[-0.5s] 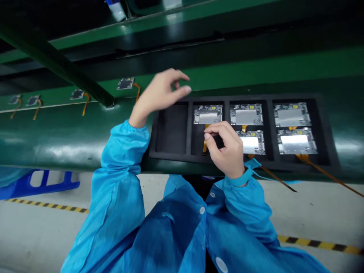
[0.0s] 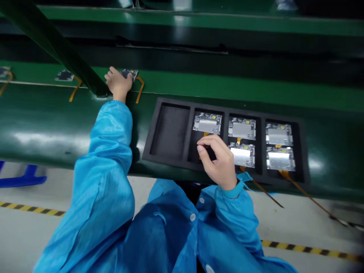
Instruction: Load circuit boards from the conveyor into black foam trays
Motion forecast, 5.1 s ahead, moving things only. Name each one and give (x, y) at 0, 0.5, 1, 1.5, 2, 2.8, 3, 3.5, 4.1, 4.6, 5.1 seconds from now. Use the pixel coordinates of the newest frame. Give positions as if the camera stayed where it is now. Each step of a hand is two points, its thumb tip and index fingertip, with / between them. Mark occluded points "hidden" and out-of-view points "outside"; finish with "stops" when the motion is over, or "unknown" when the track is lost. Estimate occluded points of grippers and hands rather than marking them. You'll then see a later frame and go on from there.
circuit board with orange ribbon: (129, 74) (125, 74) (153, 50) (239, 124) (240, 146) (234, 134) (223, 137) (219, 140) (211, 140) (214, 143) (208, 142)
left hand: (133, 74)/(115, 71) (150, 77)/(128, 52) (152, 50)/(142, 32) (230, 124)/(221, 99) (219, 144)/(225, 143) (231, 139)/(223, 136) (224, 142)/(218, 137) (212, 143)/(209, 122) (210, 139)/(203, 129) (203, 148)/(205, 131) (195, 145)/(200, 133)
right hand: (200, 146)/(196, 148) (195, 149)/(190, 150) (211, 145)/(208, 143) (235, 139)/(245, 125) (232, 140)/(229, 136) (266, 157)/(270, 135) (267, 156)/(266, 137) (260, 151)/(250, 138) (258, 149)/(244, 140) (256, 149)/(240, 140) (254, 149)/(239, 140)

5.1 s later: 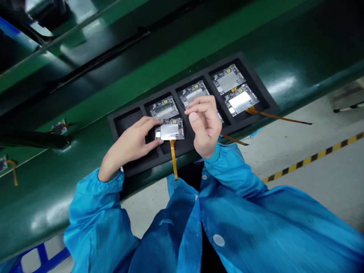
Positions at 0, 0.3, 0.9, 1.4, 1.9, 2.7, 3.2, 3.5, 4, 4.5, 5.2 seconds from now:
circuit board with orange ribbon: (59, 127) (59, 127) (59, 127) (59, 127) (59, 127) (79, 118) (83, 118) (87, 116) (79, 105) (112, 111) (173, 126)
left hand: (162, 139)/(163, 124) (165, 142)/(164, 127) (172, 143)/(175, 140) (173, 145)/(181, 138) (176, 143)/(183, 137) (86, 110)/(72, 116) (96, 112)/(71, 119) (100, 114)/(83, 119) (86, 102)/(66, 99) (141, 112)/(128, 104) (166, 137)/(145, 132)
right hand: (193, 115)/(182, 114) (193, 116)/(182, 115) (192, 116)/(183, 116) (192, 117)/(183, 117) (192, 116)/(184, 119) (187, 120)/(189, 125) (183, 120)/(183, 124) (181, 120)/(182, 123) (178, 121)/(178, 124) (176, 118)/(174, 111) (178, 116)/(176, 121)

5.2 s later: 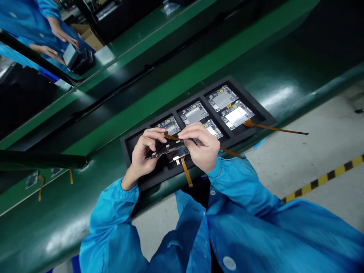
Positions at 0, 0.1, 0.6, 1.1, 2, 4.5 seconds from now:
circuit board with orange ribbon: (169, 149) (171, 147) (144, 136) (138, 149) (140, 144) (139, 142)
circuit board with orange ribbon: (56, 171) (56, 171) (56, 171) (56, 171) hidden (78, 140)
left hand: (169, 154)/(151, 151) (169, 153)/(153, 150) (146, 141)/(139, 135) (133, 153)/(128, 148) (140, 152)/(146, 147) (82, 114)/(65, 127)
right hand: (178, 136)/(177, 139) (178, 138)/(176, 142) (174, 138)/(174, 126) (174, 141)/(172, 140) (174, 143)/(172, 146) (174, 144)/(171, 147)

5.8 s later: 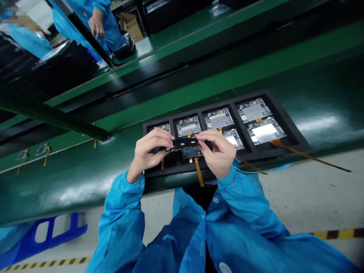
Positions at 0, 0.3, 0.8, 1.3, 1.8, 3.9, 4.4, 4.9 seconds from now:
circuit board with orange ribbon: (188, 126) (188, 126) (188, 126) (188, 126) (188, 126) (182, 128) (184, 118) outside
circuit board with orange ribbon: (191, 153) (191, 153) (191, 153) (191, 153) (191, 153) (194, 149) (200, 141) outside
circuit board with orange ribbon: (159, 130) (159, 130) (159, 130) (159, 130) (159, 130) (161, 134) (163, 117) outside
circuit board with orange ribbon: (183, 143) (179, 146) (180, 152) (149, 148) (160, 154) (168, 150) (218, 107) (317, 21)
black foam tray: (210, 135) (210, 135) (210, 135) (210, 135) (210, 135) (209, 137) (223, 128) outside
left hand: (175, 152)/(172, 149) (172, 153)/(168, 151) (181, 157)/(180, 149) (159, 153)/(155, 155) (161, 156)/(152, 147) unknown
right hand: (197, 138)/(194, 140) (192, 141)/(189, 143) (194, 143)/(190, 147) (187, 147)/(184, 143) (190, 145)/(186, 148) (309, 141)/(291, 134) (331, 133)/(309, 125) (337, 96)/(338, 90)

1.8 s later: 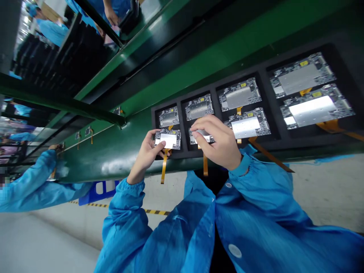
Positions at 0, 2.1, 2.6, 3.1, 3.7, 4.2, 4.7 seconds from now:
circuit board with orange ribbon: (198, 107) (192, 110) (193, 99) hidden hidden hidden hidden
circuit board with orange ribbon: (201, 136) (200, 134) (206, 125) hidden hidden hidden hidden
circuit board with orange ribbon: (168, 116) (167, 119) (165, 101) hidden hidden hidden hidden
circuit board with orange ribbon: (168, 140) (173, 136) (229, 81) hidden hidden hidden hidden
black foam tray: (221, 117) (205, 122) (209, 110) hidden hidden hidden hidden
right hand: (194, 132)/(190, 135) outside outside outside outside outside outside

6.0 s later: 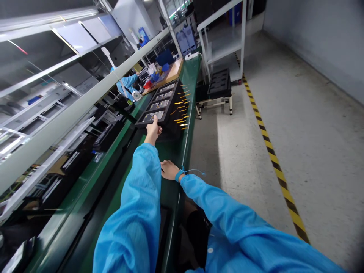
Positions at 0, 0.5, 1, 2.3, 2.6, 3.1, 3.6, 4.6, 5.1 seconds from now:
circuit board with orange ribbon: hidden hidden outside outside outside outside outside (119, 266) (122, 254)
black foam tray: (165, 239) (165, 239) (161, 246) outside outside stops
left hand: (155, 115)/(156, 120) (140, 163)/(137, 156) outside outside outside outside outside outside outside/(119, 266)
right hand: (159, 170)/(158, 172) (160, 168)/(159, 171) (154, 185)/(159, 183) (133, 235)/(139, 224) (94, 255)/(99, 248) outside outside outside/(109, 267) (127, 254)/(114, 255)

